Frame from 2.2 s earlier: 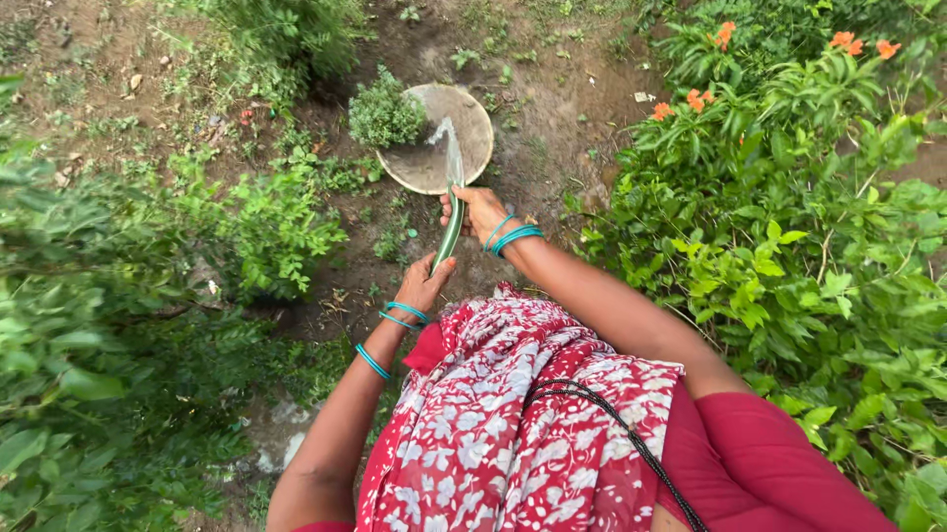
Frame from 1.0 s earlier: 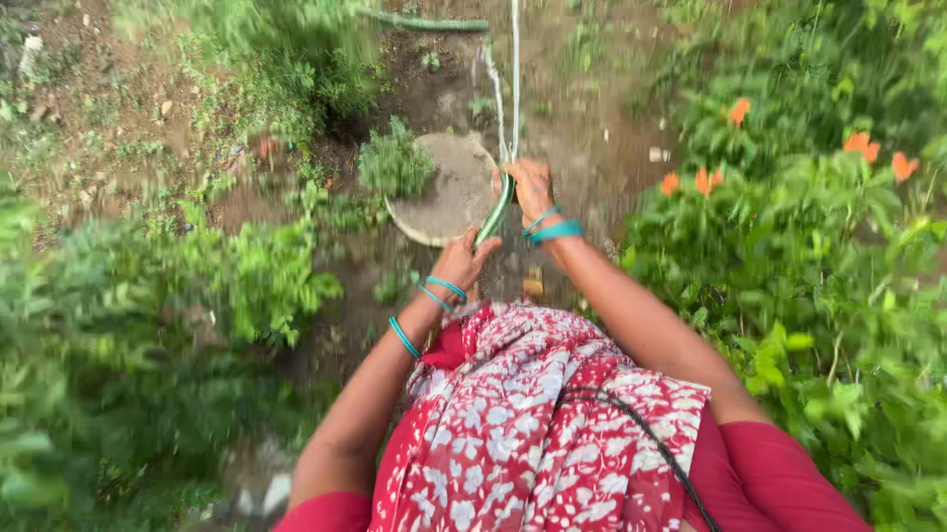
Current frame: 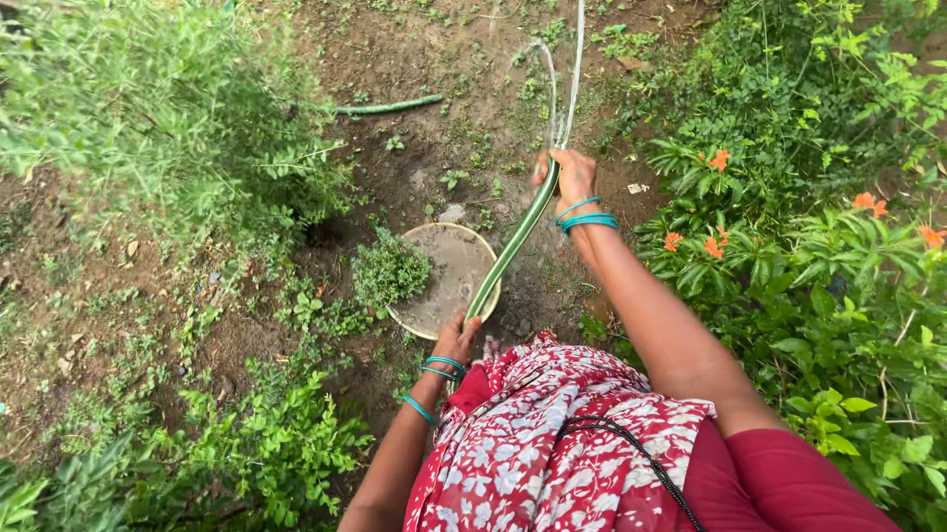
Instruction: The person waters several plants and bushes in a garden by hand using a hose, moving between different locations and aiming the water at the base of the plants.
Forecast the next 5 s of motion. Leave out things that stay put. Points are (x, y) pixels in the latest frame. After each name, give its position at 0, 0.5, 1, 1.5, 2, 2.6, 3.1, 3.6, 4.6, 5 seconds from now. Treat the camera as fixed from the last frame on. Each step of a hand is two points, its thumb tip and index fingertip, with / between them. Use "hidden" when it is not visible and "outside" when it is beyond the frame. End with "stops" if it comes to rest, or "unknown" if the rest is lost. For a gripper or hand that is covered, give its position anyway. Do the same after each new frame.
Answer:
green striped garden hose: (513, 245) (511, 172) (575, 137) (591, 109) (575, 83) (601, 47) (632, 31) (655, 32) (654, 45) (644, 44)
left hand: (478, 319)/(477, 323) (465, 247)/(453, 250) (534, 206)/(516, 208) (553, 181)/(534, 183) (539, 160)/(527, 164) (589, 76)/(581, 85) (627, 58)/(613, 55) (647, 64)/(634, 60) (648, 71)/(638, 65) (639, 69)/(629, 63)
right hand: (554, 148)/(548, 153) (584, 67)/(569, 78) (631, 29)/(626, 40) (643, 5)/(635, 11) outside outside outside outside outside outside

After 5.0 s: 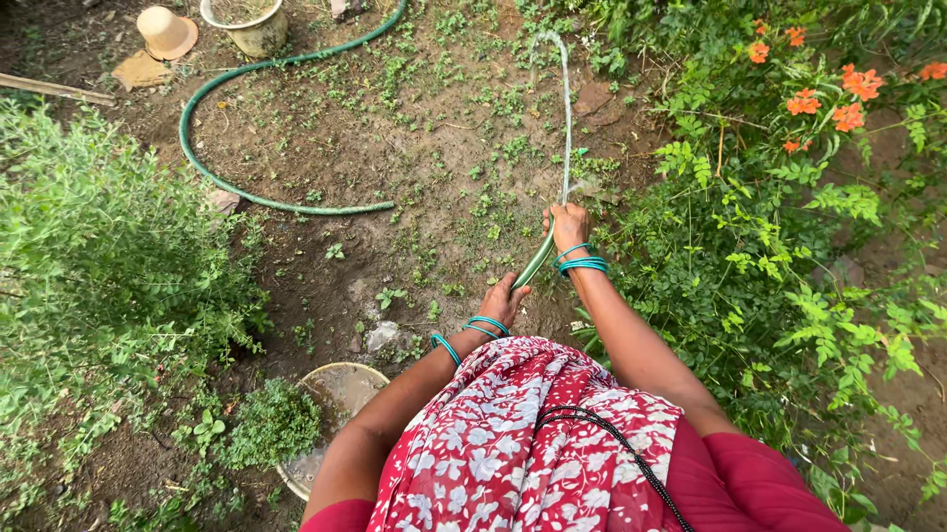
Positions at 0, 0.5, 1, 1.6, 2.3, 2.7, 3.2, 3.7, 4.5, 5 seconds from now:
green striped garden hose: (534, 262) (537, 256) (551, 268) (514, 246) (409, 258) (398, 292) (424, 293) (412, 286) (360, 327) (349, 337)
left hand: (526, 290)/(519, 278) (529, 287)/(521, 273) (539, 293)/(532, 284) (509, 272)/(494, 262) (419, 285)/(409, 284) (406, 334)/(407, 339) (419, 339)/(418, 347) (414, 336)/(413, 338) (371, 379)/(367, 378) (363, 389)/(358, 391)
right hand: (554, 204)/(548, 211) (554, 203)/(550, 208) (576, 216)/(568, 223) (536, 197)/(519, 199) (399, 209)/(389, 215) (384, 222)/(380, 228) (425, 222)/(418, 228) (393, 218)/(390, 226) (329, 266)/(328, 276) (312, 278)/(311, 289)

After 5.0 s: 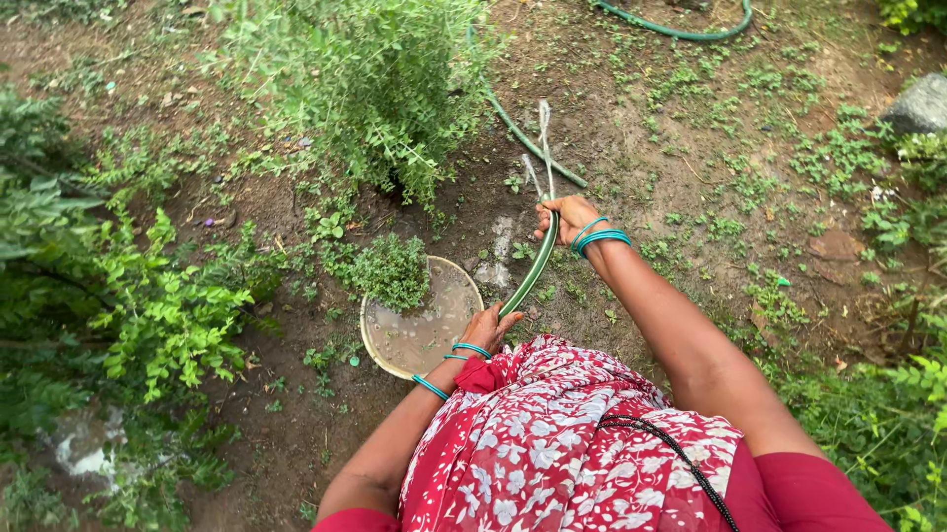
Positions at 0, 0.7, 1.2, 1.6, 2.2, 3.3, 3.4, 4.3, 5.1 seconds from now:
green striped garden hose: (537, 267) (536, 270) (536, 259) (530, 259) (526, 265) (476, 234) (468, 232) (421, 159) (412, 189)
left hand: (519, 315)/(506, 311) (524, 319)/(510, 319) (522, 307)/(507, 309) (514, 305)/(496, 304) (511, 313)/(493, 312) (467, 290)/(453, 287) (458, 289)/(442, 287) (426, 171)/(432, 198) (416, 197)/(419, 205)
right hand: (547, 200)/(540, 208) (537, 199)/(532, 207) (545, 186)/(539, 194) (541, 190)/(534, 197) (526, 198)/(523, 207) (467, 156)/(464, 169) (458, 156)/(454, 169) (415, 118)/(409, 132) (400, 168)/(399, 175)

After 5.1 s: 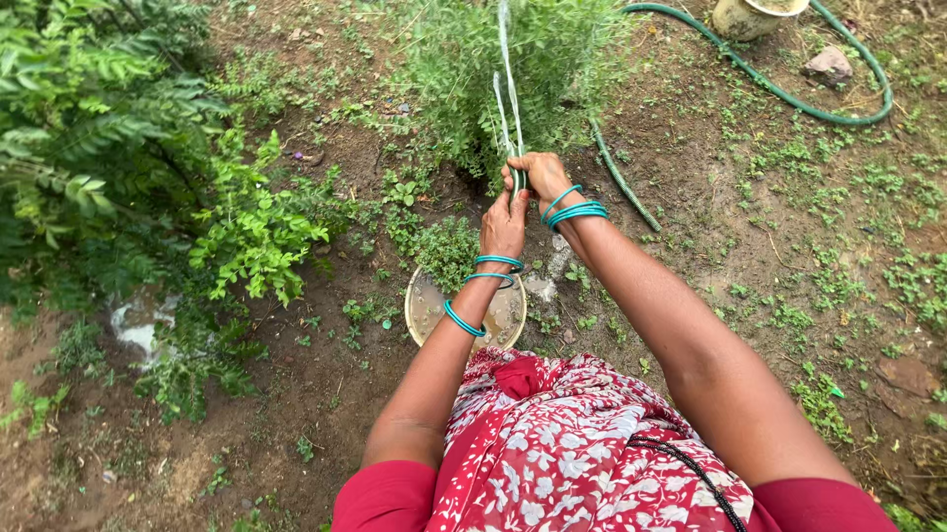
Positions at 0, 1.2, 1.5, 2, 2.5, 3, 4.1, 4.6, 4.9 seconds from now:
green striped garden hose: (518, 183) (511, 200) (534, 212) (540, 217) (522, 216) (515, 218) (515, 212) (508, 210) (505, 204)
left hand: (523, 192)/(519, 200) (516, 210)/(512, 214) (534, 220)/(529, 221) (542, 224)/(535, 219) (525, 223)/(520, 229) (520, 225)/(515, 231) (520, 225)/(513, 234) (514, 222)/(507, 228) (512, 214)/(506, 219)
right hand: (512, 160)/(509, 166) (504, 175)/(501, 186) (530, 187)/(524, 199) (540, 194)/(532, 203) (526, 193)/(514, 197) (518, 200)/(506, 197) (517, 195)/(504, 191) (511, 194)/(498, 189) (509, 184)/(495, 180)

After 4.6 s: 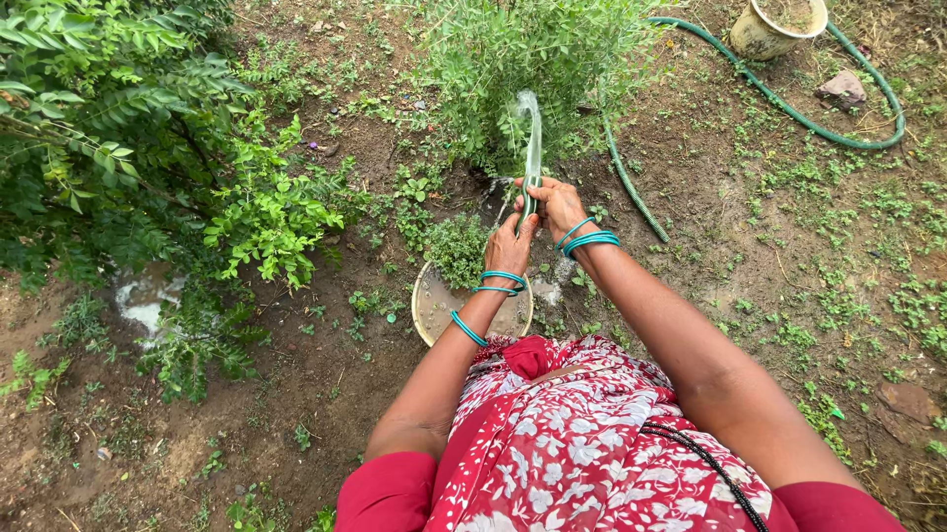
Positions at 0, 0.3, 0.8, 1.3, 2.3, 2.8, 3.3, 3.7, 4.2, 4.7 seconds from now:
green striped garden hose: (528, 204) (526, 198) (516, 175) (491, 152) (501, 123) (511, 119) (516, 129) (504, 126) (517, 126) (532, 127)
left hand: (534, 216)/(526, 223) (533, 207)/(525, 213) (522, 187)/(515, 197) (495, 163)/(490, 170) (502, 132)/(500, 162) (515, 125)/(509, 161) (523, 137)/(520, 171) (511, 135)/(508, 167) (522, 133)/(518, 168) (536, 134)/(529, 166)
right hand: (532, 188)/(519, 183) (530, 178)/(516, 174) (520, 157)/(506, 155) (493, 133)/(480, 129) (506, 105)/(496, 103) (517, 106)/(508, 102) (523, 114)/(511, 114) (508, 113)/(494, 114) (521, 111)/(508, 111) (535, 113)/(523, 112)

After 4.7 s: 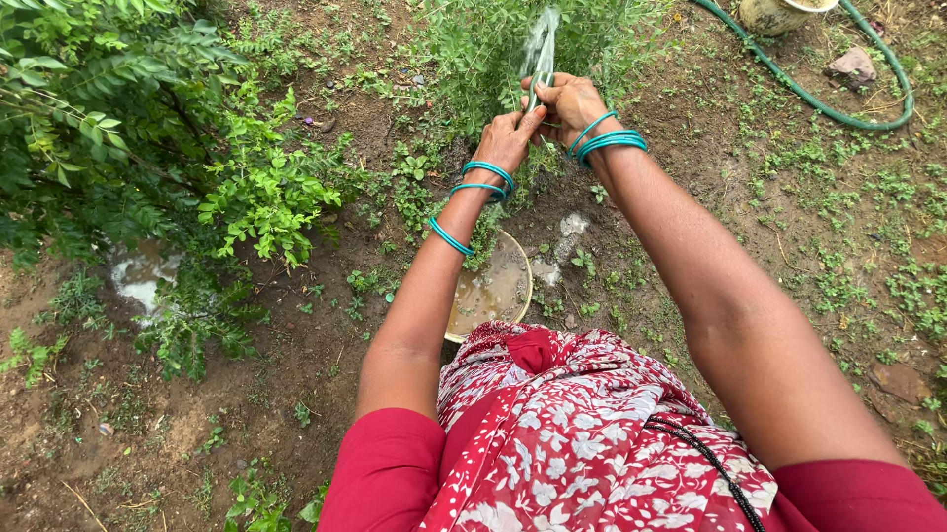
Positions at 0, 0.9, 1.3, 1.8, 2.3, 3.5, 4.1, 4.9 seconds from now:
green striped garden hose: (536, 99) (537, 104) (550, 113) (550, 123) (564, 125) (580, 140) (596, 153) (596, 164)
left hand: (540, 106)/(531, 141) (544, 113)/(534, 142) (555, 124)/(544, 150) (556, 131)/(542, 159) (571, 136)/(554, 161) (588, 152)/(574, 171) (603, 165)/(585, 184) (605, 176)/(590, 196)
right hand: (539, 84)/(526, 84) (541, 87)/(528, 85) (554, 99)/(540, 97) (554, 106)/(541, 105) (569, 112)/(556, 111) (584, 128)/(571, 126) (599, 141)/(586, 139) (601, 151)/(588, 150)

